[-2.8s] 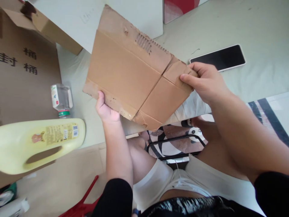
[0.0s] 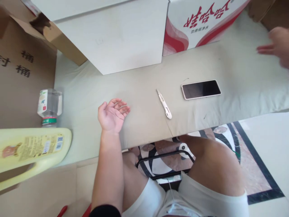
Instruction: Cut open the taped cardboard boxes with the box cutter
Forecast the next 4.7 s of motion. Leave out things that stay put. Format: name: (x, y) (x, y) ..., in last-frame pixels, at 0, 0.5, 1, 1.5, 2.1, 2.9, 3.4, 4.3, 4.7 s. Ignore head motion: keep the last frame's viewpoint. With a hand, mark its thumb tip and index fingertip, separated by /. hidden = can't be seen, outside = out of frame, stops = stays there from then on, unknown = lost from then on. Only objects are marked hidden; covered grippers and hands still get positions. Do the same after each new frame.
small taped cardboard box: (61, 42) (61, 42) (61, 42) (61, 42) (61, 52) (128, 106) (139, 101) (137, 105) (135, 104)
left hand: (105, 99)/(118, 101) (92, 105)/(107, 106) (88, 117)/(85, 118) (81, 120)/(81, 121) (72, 120)/(73, 122) unknown
right hand: (270, 35)/(270, 31) (219, 69)/(222, 63) (152, 70)/(152, 66) (63, 68)/(57, 66) (53, 65)/(51, 63) (164, 109)/(158, 108) (172, 108)/(168, 106) (164, 115)/(164, 109) (166, 112)/(166, 110)

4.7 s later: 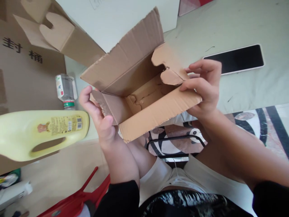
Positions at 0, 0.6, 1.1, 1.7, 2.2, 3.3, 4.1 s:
small taped cardboard box: (141, 84) (140, 85) (141, 86) (151, 91) (146, 87) (148, 86) (150, 86)
left hand: (113, 119)/(89, 91) (89, 119)/(85, 100) (114, 103)/(111, 90) (103, 115)/(119, 113) (135, 118)/(129, 103) (143, 125)/(141, 105) (141, 123)/(141, 105)
right hand: (177, 92)/(177, 90) (177, 92)/(174, 89) (177, 95)/(174, 89) (181, 90)/(185, 74) (176, 87)/(170, 71) (177, 82)/(169, 67) (183, 77)/(171, 62)

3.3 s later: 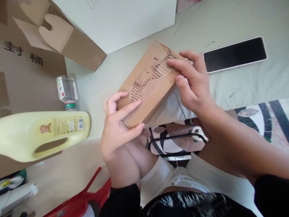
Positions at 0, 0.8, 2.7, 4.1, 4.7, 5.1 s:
small taped cardboard box: (148, 84) (149, 84) (134, 52) (132, 71) stops
left hand: (144, 123)/(141, 103) (142, 121)/(142, 103) (102, 96)/(121, 93) (147, 111)/(144, 101) (138, 109)/(142, 100) (138, 108)/(144, 96)
right hand: (177, 78)/(168, 63) (183, 72)/(170, 58) (160, 94)/(152, 71) (160, 96)/(152, 92) stops

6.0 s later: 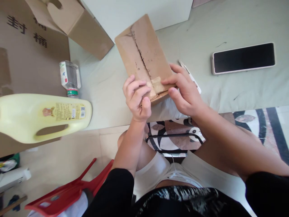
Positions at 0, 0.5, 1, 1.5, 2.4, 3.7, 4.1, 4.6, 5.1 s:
white box cutter: (190, 75) (188, 72) (184, 76) (184, 77) (181, 64) (220, 56) (178, 113) (173, 109) (170, 107)
left hand: (145, 99)/(153, 90) (144, 99)/(151, 91) (144, 99)/(150, 91) (144, 99)/(150, 91) (146, 98)/(150, 90) (155, 103)/(150, 87) (158, 100)/(154, 85) stops
right hand: (168, 91)/(161, 84) (188, 80)/(189, 71) (188, 86)/(188, 73) (189, 86)/(187, 81) (185, 71)/(186, 79) (214, 64)/(217, 39) (168, 110)/(165, 112) (165, 108)/(161, 109) (163, 106)/(162, 108)

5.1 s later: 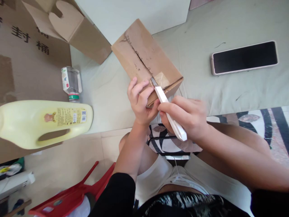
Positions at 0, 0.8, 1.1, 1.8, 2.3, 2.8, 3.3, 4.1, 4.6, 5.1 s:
white box cutter: (169, 111) (174, 116) (181, 122) (191, 131) (179, 119) (177, 120) (177, 119) (187, 127) (212, 133) (204, 127)
left hand: (156, 104)/(153, 89) (158, 102)/(154, 89) (157, 103)/(154, 89) (159, 104)/(150, 89) (159, 103)/(152, 89) (158, 102)/(152, 89) (159, 104)/(151, 89) (161, 103)/(154, 87) (162, 104)/(152, 87) (160, 105)/(147, 84)
right hand: (163, 110)/(162, 112) (166, 113)/(163, 113) (169, 116)/(167, 119) (176, 124)/(178, 130) (171, 115)/(167, 119) (167, 115)/(166, 115) (168, 108)/(166, 114) (177, 115)/(173, 121) (189, 112)/(187, 122) (184, 123)/(184, 126)

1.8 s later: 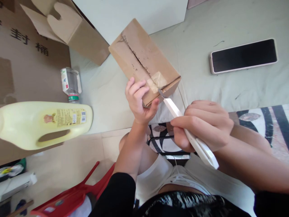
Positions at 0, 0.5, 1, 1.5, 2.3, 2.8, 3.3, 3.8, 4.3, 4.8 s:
white box cutter: (189, 131) (177, 118) (175, 119) (175, 119) (184, 127) (209, 132) (201, 127) (185, 125) (183, 121) (215, 114)
left hand: (157, 104)/(148, 89) (158, 103)/(150, 89) (156, 102)/(150, 89) (158, 104)/(149, 89) (159, 103)/(152, 87) (160, 104)/(150, 87) (159, 105)/(145, 84) (160, 104)/(151, 84) (161, 102)/(150, 83) (158, 104)/(136, 80)
right hand: (174, 123)/(176, 130) (169, 114)/(165, 118) (165, 114)/(164, 114) (165, 108)/(164, 113) (174, 115)/(171, 121) (186, 112)/(184, 121) (181, 122)/(181, 125) (174, 114)/(174, 122) (174, 108)/(170, 114) (190, 99)/(180, 107)

